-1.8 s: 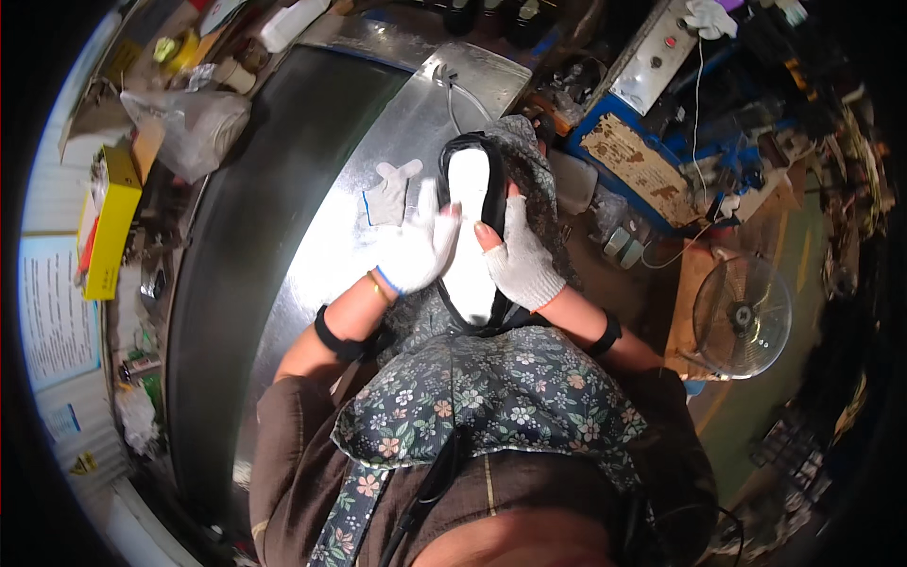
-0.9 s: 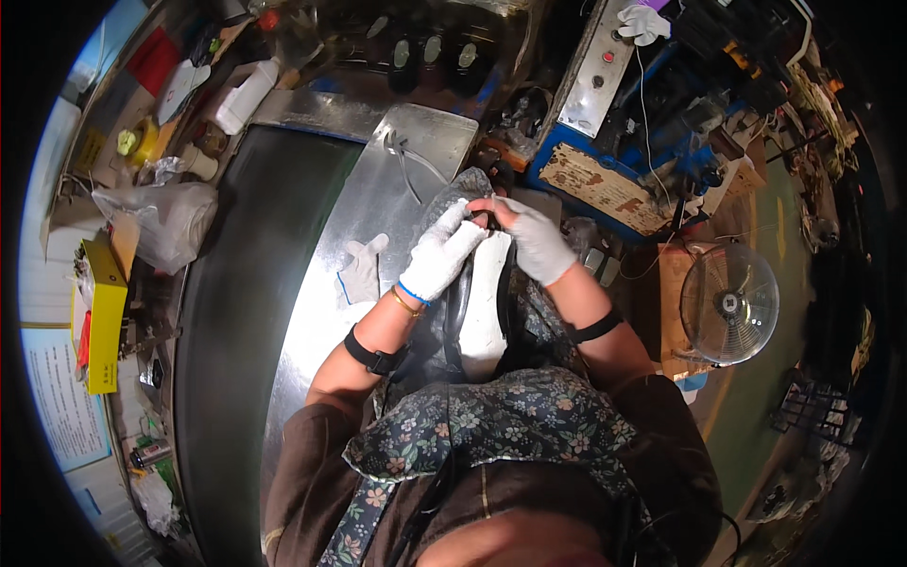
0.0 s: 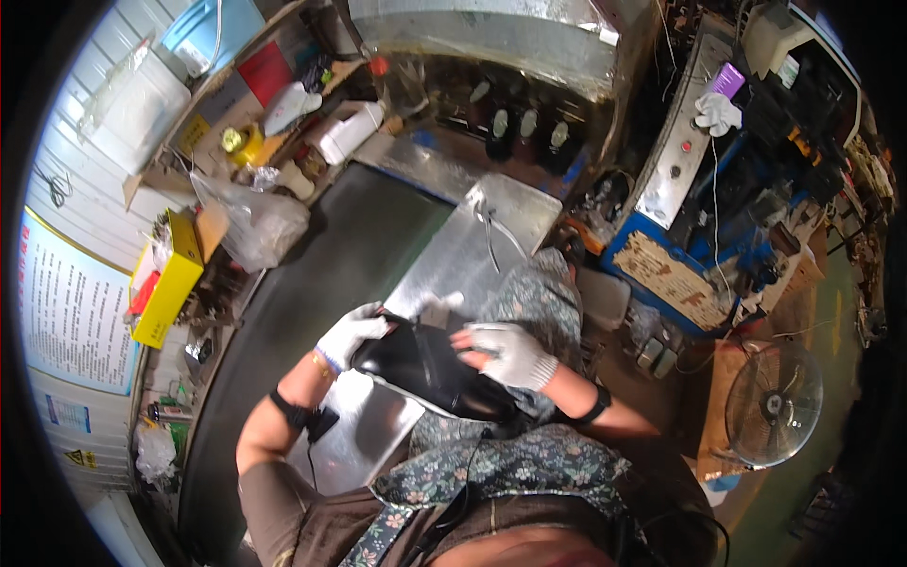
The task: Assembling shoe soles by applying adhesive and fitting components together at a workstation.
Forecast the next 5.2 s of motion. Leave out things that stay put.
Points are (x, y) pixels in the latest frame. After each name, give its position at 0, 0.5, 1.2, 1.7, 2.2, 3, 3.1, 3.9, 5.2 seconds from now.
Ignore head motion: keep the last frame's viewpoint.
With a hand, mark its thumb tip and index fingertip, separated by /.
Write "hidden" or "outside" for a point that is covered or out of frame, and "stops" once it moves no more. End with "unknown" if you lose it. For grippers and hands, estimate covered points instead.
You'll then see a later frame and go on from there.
black shoe with white sole: (432, 369) (438, 139) (477, 140) (477, 140) (477, 140) (477, 140) (477, 140) (477, 140) hidden
white glove with blue cuff: (439, 309) (439, 309) (439, 309) (439, 309) (439, 309) (439, 309) (439, 309) (440, 315) (679, 530)
left hand: (392, 324)/(398, 314) (437, 139)/(417, 126) (469, 330)/(467, 317) (504, 375)/(502, 354) (513, 378)/(513, 364) (528, 378)/(530, 365) (528, 379)/(530, 366) (445, 329)/(440, 314) (681, 441)/(680, 439)
right hand: (468, 360)/(460, 346) (499, 339)/(492, 329) (484, 332)/(478, 327) (579, 563)/(508, 555) (621, 554)/(556, 550) (489, 525)/(489, 519) (484, 523)/(483, 517) (550, 391)/(545, 386) (681, 531)/(685, 531)

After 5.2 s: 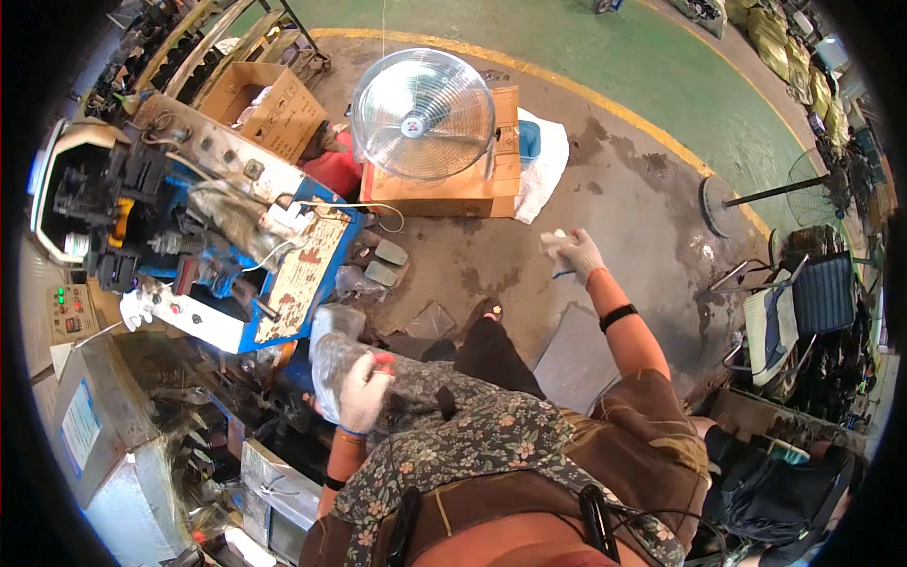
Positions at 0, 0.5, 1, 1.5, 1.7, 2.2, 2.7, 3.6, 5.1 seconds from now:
white glove with blue cuff: (557, 252) (545, 197) (567, 166) (557, 148) (553, 142) (543, 126) (578, 63) (596, 77) (562, 249)
left hand: (380, 372)/(384, 363) (508, 227)/(507, 224) (549, 244)/(554, 235) (576, 239)/(574, 227) (574, 225)/(570, 208) (564, 197)/(562, 193) (581, 63)/(571, 58) (597, 92)/(593, 89) (566, 255)/(558, 252)
right hand: (557, 250)/(565, 232) (549, 208)/(547, 201) (561, 165)/(562, 165) (518, 157)/(519, 153) (509, 158)/(507, 157) (547, 137)/(548, 136) (590, 89)/(588, 88) (602, 87)/(598, 89) (565, 215)/(563, 217)

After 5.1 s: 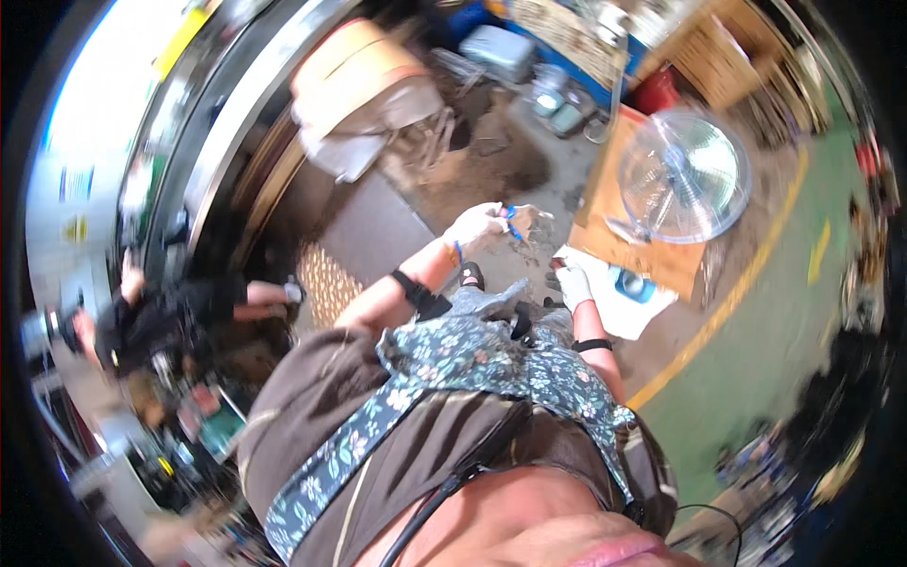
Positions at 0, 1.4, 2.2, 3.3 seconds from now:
white glove with blue cuff: (522, 221) (373, 102) (335, 21) outside
left hand: (515, 226)/(520, 220) (378, 97)/(377, 98) (339, 16)/(332, 16) outside
right hand: (555, 265)/(554, 265) outside outside outside

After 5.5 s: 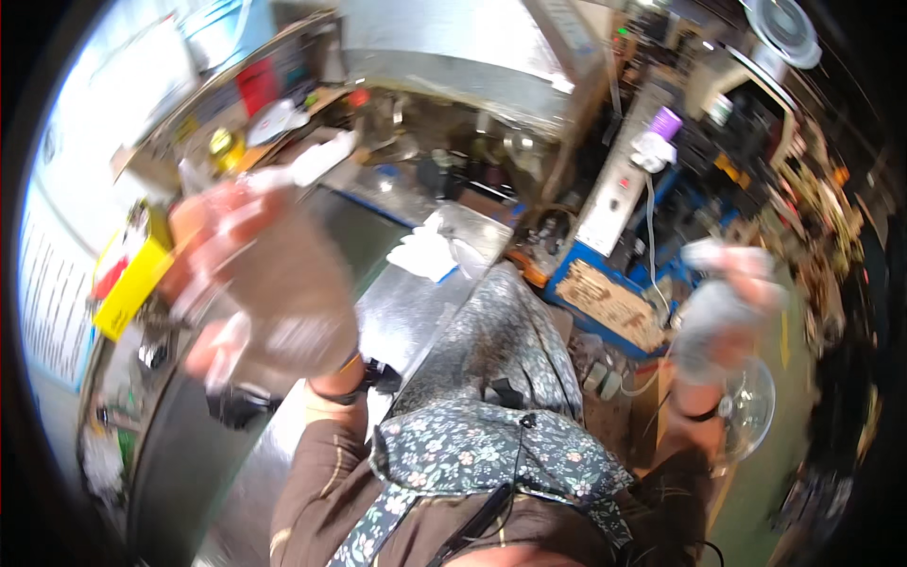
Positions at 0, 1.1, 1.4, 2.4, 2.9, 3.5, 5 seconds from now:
black shoe with white sole: (241, 405) (294, 328) (492, 291) (485, 357) (482, 341) (458, 334) (480, 348)
left hand: (202, 347)/(195, 264) (321, 339)/(308, 309) (469, 348)/(463, 272) (484, 310)/(486, 285) (491, 306)/(492, 280) (465, 301)/(457, 292) (491, 319)/(500, 285)
right hand: (715, 336)/(721, 280) (462, 298)/(456, 283) (516, 240)/(521, 214) (517, 318)/(500, 332) (496, 323)/(508, 319) (476, 326)/(498, 316) (496, 306)/(487, 291)

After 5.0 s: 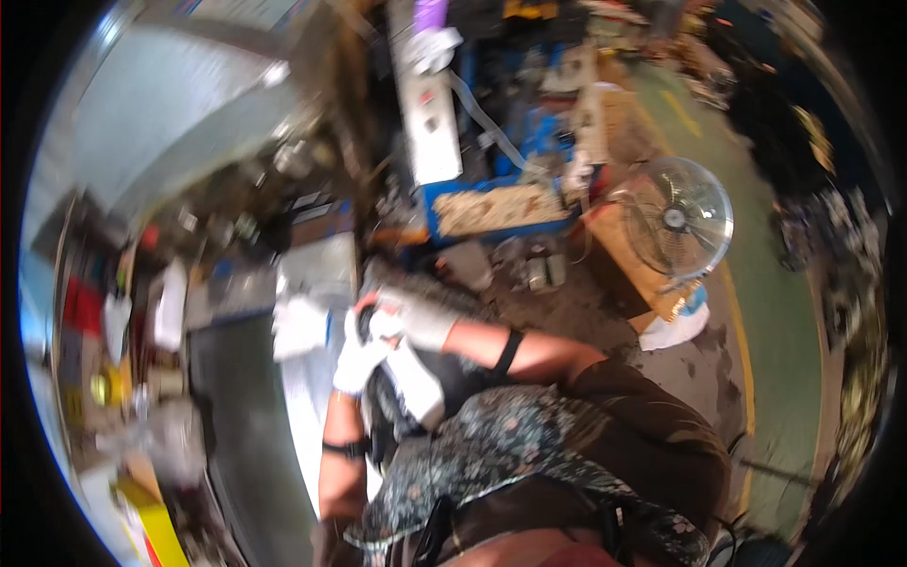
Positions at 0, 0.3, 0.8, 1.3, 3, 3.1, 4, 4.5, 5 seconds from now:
black shoe with white sole: (404, 371) (412, 351) (434, 329) (262, 228) (249, 221) stops
small white bottle with green label: outside outside outside outside outside outside outside (389, 78) (264, 340)
white bottle cap: hidden hidden hidden hidden hidden hidden outside (395, 42) (253, 327)
left hand: (390, 340)/(373, 303) (437, 340)/(400, 295) (371, 395)/(361, 382) (381, 467)/(368, 461) (419, 362)/(411, 349) (418, 364)/(409, 351) (420, 354)/(413, 348) (395, 244)/(359, 219) (295, 324)/(265, 313)
right hand: (381, 332)/(363, 324) (428, 279)/(401, 281) (492, 283)/(471, 286) (278, 239)/(278, 213) (436, 255)/(433, 248) (437, 228)/(434, 222) outside (403, 58)/(392, 46) (345, 283)/(318, 232)

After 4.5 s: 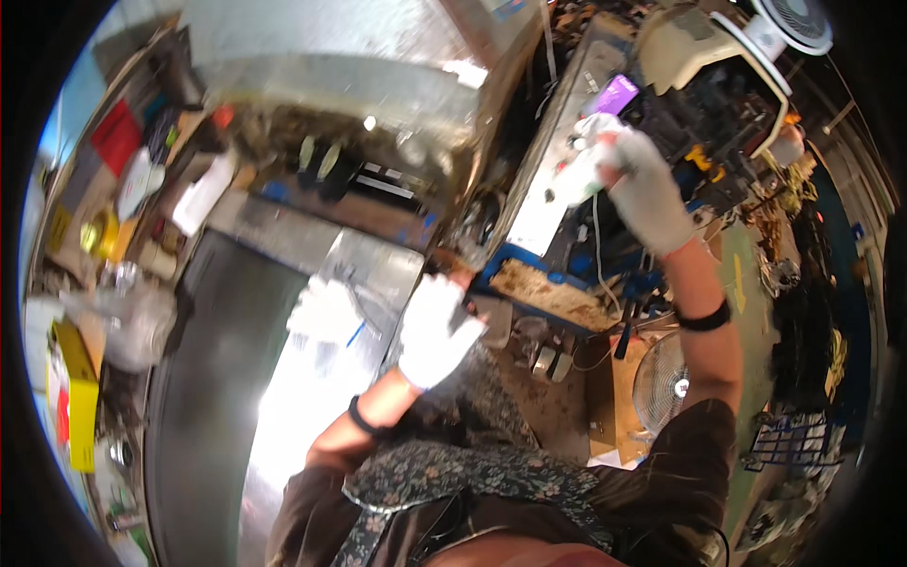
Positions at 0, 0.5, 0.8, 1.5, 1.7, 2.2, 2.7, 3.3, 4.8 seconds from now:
small white bottle with green label: (581, 173) (296, 357) (286, 373) (340, 385) (340, 380) (319, 380) (321, 380) (312, 377) (301, 395)
white bottle cap: (602, 132) (301, 323) (282, 356) (356, 362) (351, 363) (344, 352) (333, 364) (350, 340) hidden
left hand: (478, 320)/(463, 278) (351, 353)/(319, 314) (312, 374)/(291, 355) (373, 374)/(347, 355) (375, 375)/(350, 352) (361, 367)/(334, 353) (362, 368)/(338, 351) (361, 374)/(341, 350) (334, 394)/(314, 382)
right hand: (606, 165)/(604, 142) (423, 346)/(429, 285) (445, 367)/(446, 344) (358, 376)/(361, 358) (349, 380)/(339, 361) (355, 365)/(345, 346) (338, 372)/(320, 357) (357, 360)/(341, 332) (307, 317)/(310, 312)

